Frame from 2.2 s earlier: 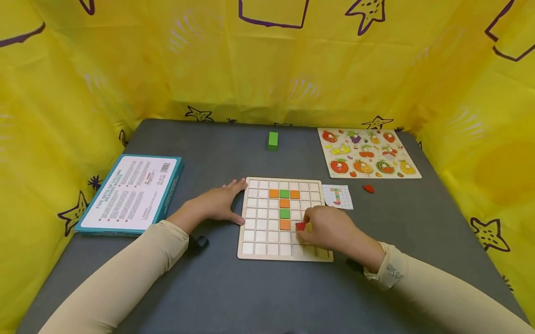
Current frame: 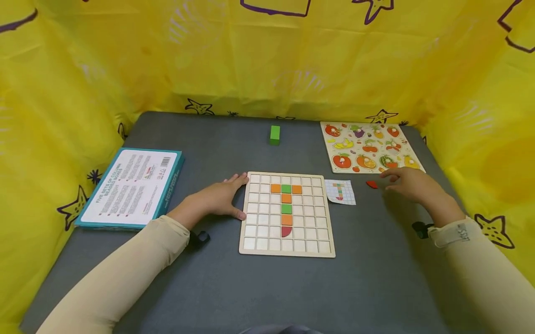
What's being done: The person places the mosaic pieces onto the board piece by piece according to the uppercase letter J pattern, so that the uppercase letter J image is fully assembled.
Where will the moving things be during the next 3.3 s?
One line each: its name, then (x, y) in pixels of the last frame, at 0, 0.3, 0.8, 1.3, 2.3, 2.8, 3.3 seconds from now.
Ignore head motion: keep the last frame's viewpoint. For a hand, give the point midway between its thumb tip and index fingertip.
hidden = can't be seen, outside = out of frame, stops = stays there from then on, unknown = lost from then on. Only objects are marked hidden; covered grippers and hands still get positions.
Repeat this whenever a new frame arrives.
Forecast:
red quarter-circle mosaic piece: (372, 185) (372, 185) (372, 186) (359, 187) (276, 230) stops

